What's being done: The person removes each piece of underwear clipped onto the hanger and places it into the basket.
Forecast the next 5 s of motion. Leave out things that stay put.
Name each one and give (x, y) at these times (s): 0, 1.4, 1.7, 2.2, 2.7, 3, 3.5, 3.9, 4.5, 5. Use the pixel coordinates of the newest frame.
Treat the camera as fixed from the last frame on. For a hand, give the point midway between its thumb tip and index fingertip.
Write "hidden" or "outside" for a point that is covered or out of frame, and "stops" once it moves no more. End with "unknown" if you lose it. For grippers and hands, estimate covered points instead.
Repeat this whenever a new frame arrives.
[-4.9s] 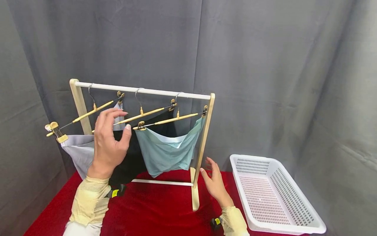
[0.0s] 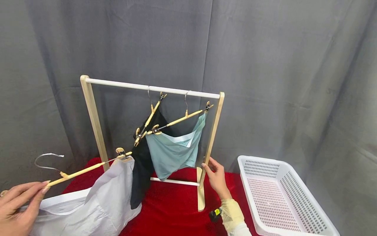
light gray underwear: (97, 206) (167, 199) (171, 195) (171, 195) (172, 196) (173, 197) (171, 196) (171, 196) (173, 198) (173, 200)
wooden clip hanger: (67, 178) (166, 164) (163, 161) (165, 162) (165, 164) (166, 163) stops
left hand: (55, 178) (154, 163) (154, 161) (155, 162) (155, 164) (156, 164) stops
right hand: (203, 158) (205, 162) (205, 161) (209, 162) (220, 159) (213, 159) (206, 159) stops

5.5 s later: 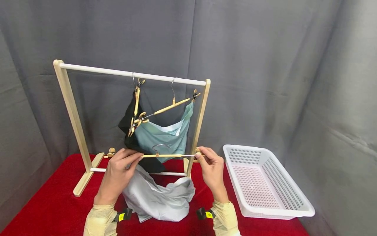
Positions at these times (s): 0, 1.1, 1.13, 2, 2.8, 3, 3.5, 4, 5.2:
wooden clip hanger: (157, 155) (162, 157) (162, 157) (168, 163) (174, 163) (175, 164) (178, 166) stops
left hand: (146, 156) (150, 157) (150, 157) (155, 162) (143, 154) (140, 154) (139, 158) (141, 158) (142, 156)
right hand: (196, 150) (198, 151) (198, 151) (196, 164) (204, 164) (206, 164) (208, 165) stops

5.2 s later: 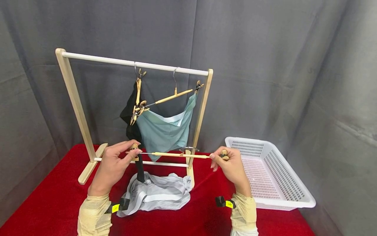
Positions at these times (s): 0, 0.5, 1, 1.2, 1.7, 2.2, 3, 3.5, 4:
left hand: (144, 147) (145, 145) (153, 155) (154, 158) (156, 161) (155, 160) (152, 159) stops
right hand: (211, 156) (211, 155) (209, 156) (210, 156) (208, 156) (210, 150) (207, 153) (181, 175) (164, 184)

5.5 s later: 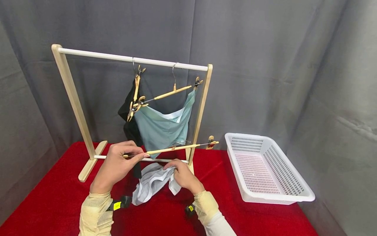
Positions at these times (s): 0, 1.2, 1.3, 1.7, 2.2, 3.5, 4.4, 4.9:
light gray underwear: (155, 181) (180, 171) (181, 172) (200, 171) (219, 163) (254, 168) (254, 178) (254, 178)
wooden clip hanger: (173, 149) (171, 143) (171, 142) (171, 141) stops
right hand: (173, 166) (190, 159) (190, 158) (203, 154) (227, 146) (254, 150) (248, 162) (237, 154)

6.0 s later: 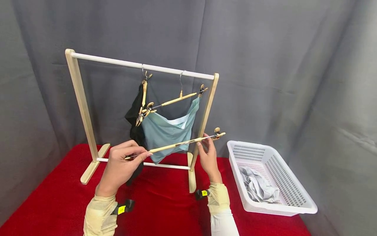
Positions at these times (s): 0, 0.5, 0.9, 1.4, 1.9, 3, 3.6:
wooden clip hanger: (177, 145) (176, 144) (174, 144) (169, 140) (154, 129) (84, 111) (85, 89)
left hand: (153, 154) (152, 153) (150, 153) (142, 152) (125, 148) (58, 132) (67, 106)

